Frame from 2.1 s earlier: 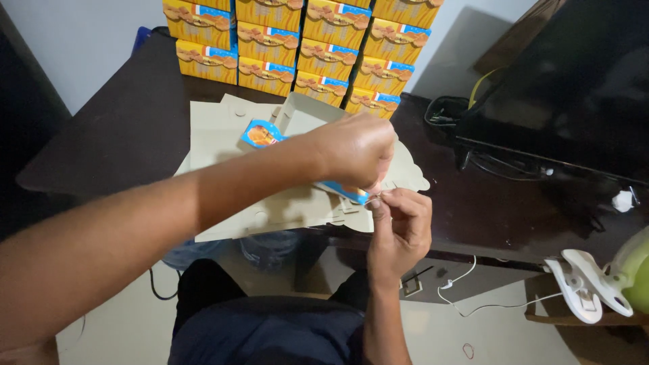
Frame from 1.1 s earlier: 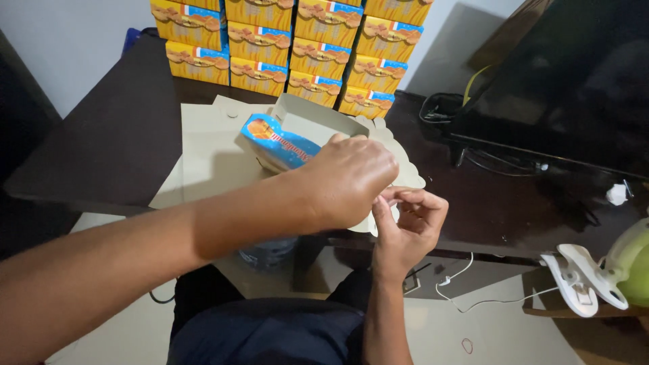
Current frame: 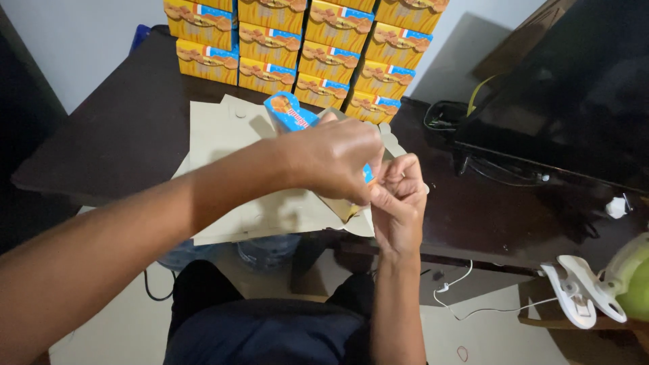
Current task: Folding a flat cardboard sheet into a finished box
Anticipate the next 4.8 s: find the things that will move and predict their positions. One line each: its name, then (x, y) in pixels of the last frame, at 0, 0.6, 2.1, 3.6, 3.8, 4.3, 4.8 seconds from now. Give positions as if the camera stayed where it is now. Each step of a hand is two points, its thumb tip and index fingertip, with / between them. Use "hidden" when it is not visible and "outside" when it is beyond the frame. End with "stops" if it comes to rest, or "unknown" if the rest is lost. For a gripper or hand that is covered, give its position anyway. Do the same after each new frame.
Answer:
yellow and blue Martabak cardboard box: (331, 154) (337, 148) (314, 147) (303, 145) (303, 142) (314, 146) (321, 146)
left hand: (368, 196)/(369, 180) (345, 232)/(304, 155) (253, 137)/(252, 125) (247, 135)/(246, 132) (247, 130)/(247, 126) (265, 137)/(264, 135) (265, 139)/(264, 135)
right hand: (371, 184)/(397, 176) (385, 160)/(398, 149) (357, 186)/(369, 175) (347, 140)/(346, 135) (348, 140)/(348, 133) (333, 132)/(332, 128) (271, 145)/(269, 147)

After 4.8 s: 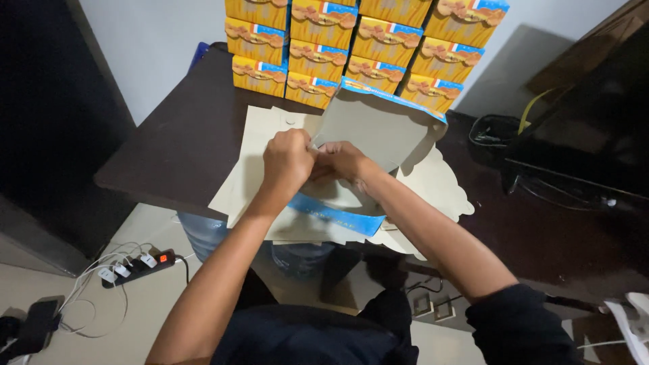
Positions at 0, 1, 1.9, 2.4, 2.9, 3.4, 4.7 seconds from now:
yellow and blue Martabak cardboard box: (361, 159) (354, 158) (350, 167) (345, 186) (343, 182) stops
left hand: (307, 151)/(306, 147) (302, 151)/(299, 146) (302, 145)/(306, 120) (286, 162)/(308, 146) (312, 215)/(327, 175) (314, 213)/(322, 179) (321, 222)/(320, 180)
right hand: (312, 157)/(310, 159) (310, 161)/(314, 164) (406, 152)/(403, 141) (401, 185)/(403, 167) (377, 205)/(393, 170) (373, 205)/(382, 184) (362, 219)/(383, 185)

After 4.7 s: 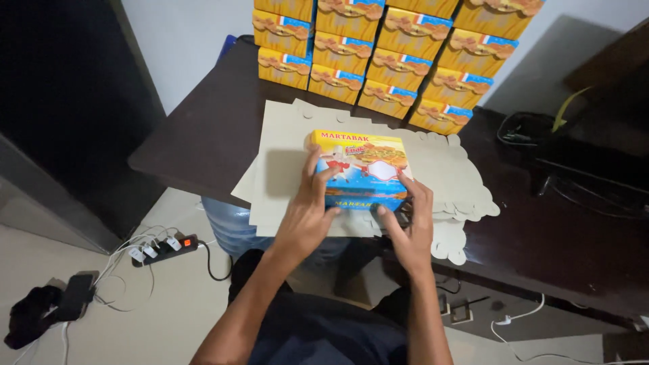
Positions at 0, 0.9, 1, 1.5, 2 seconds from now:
yellow and blue Martabak cardboard box: (359, 168) (337, 155) (336, 157) (259, 114) (190, 102)
left hand: (339, 209)/(339, 167) (314, 197)/(322, 158) (313, 196)/(320, 158) (243, 165)/(226, 133) (195, 135)/(183, 102)
right hand: (380, 208)/(403, 174) (377, 220)/(402, 170) (377, 220)/(400, 170) (379, 221)/(397, 175) (376, 219)/(387, 179)

